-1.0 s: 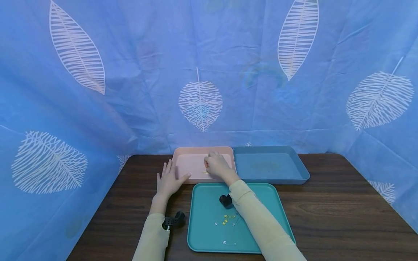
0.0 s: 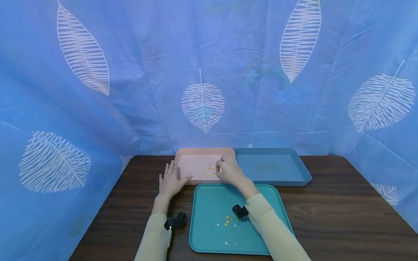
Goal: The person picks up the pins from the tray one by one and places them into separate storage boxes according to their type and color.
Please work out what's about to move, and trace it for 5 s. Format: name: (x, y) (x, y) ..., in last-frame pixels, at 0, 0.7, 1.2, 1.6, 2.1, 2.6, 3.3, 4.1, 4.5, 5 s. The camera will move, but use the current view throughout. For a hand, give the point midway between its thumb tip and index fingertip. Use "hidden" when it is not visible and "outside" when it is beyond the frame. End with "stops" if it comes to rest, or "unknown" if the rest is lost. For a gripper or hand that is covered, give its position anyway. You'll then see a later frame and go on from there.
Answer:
right hand: (223, 173) (230, 182) (234, 192) (238, 202) (239, 215) (241, 219) (241, 219) (240, 220) (242, 219) (251, 216)

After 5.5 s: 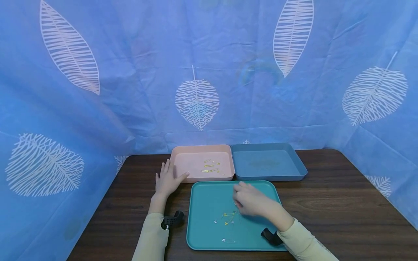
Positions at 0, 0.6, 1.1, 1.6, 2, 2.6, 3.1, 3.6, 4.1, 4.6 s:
gold safety pin: (236, 211) (235, 203) (231, 191) (225, 179) (220, 172) (214, 166) (208, 163) (202, 161) (198, 162) (196, 164)
right hand: (245, 205) (242, 198) (240, 190) (234, 178) (228, 170) (219, 164) (213, 161) (207, 160) (204, 161) (203, 160)

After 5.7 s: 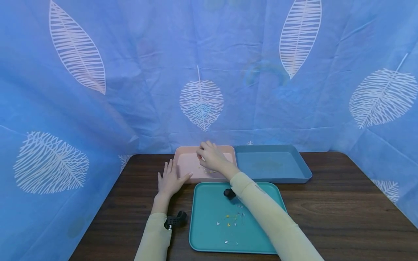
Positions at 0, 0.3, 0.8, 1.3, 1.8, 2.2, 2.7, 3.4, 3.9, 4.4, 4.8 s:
gold safety pin: (230, 216) (230, 216) (230, 216) (230, 216) (230, 216) (230, 216) (230, 216) (230, 214) (230, 213) (229, 210) (229, 205)
right hand: (206, 159) (209, 160) (215, 164) (221, 173) (227, 184) (232, 193) (235, 206) (235, 214) (236, 213) (235, 209) (233, 202)

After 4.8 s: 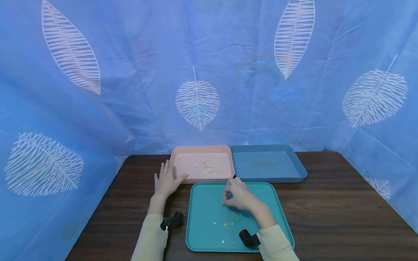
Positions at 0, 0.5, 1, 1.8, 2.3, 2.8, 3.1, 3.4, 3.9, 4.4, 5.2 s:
gold safety pin: (225, 205) (222, 195) (220, 183) (218, 170) (217, 161) (216, 158) (215, 156) (215, 155) (215, 154) (216, 161) (216, 161)
right hand: (230, 202) (227, 192) (225, 181) (224, 168) (224, 162) (222, 158) (221, 156) (221, 154) stops

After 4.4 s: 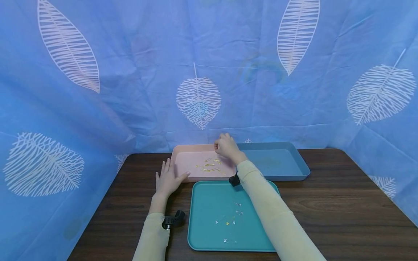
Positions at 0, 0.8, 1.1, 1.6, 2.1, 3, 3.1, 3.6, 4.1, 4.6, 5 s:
right hand: (222, 151) (223, 151) (223, 153) (227, 161) (232, 173) (237, 201) (238, 205) (239, 216) (238, 220) (239, 220) (240, 217)

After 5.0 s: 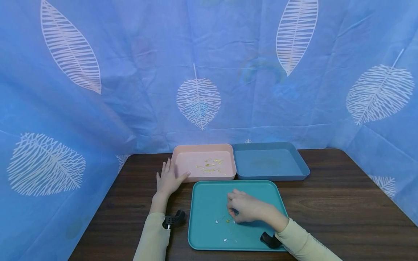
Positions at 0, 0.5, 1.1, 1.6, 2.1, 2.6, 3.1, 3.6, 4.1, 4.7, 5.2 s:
gold safety pin: (231, 220) (231, 215) (228, 204) (224, 193) (220, 182) (213, 173) (207, 168) (204, 164) (201, 162) stops
right hand: (240, 217) (240, 213) (237, 202) (233, 191) (228, 181) (220, 173) (214, 168) (212, 164) (208, 161) (206, 159) (205, 158)

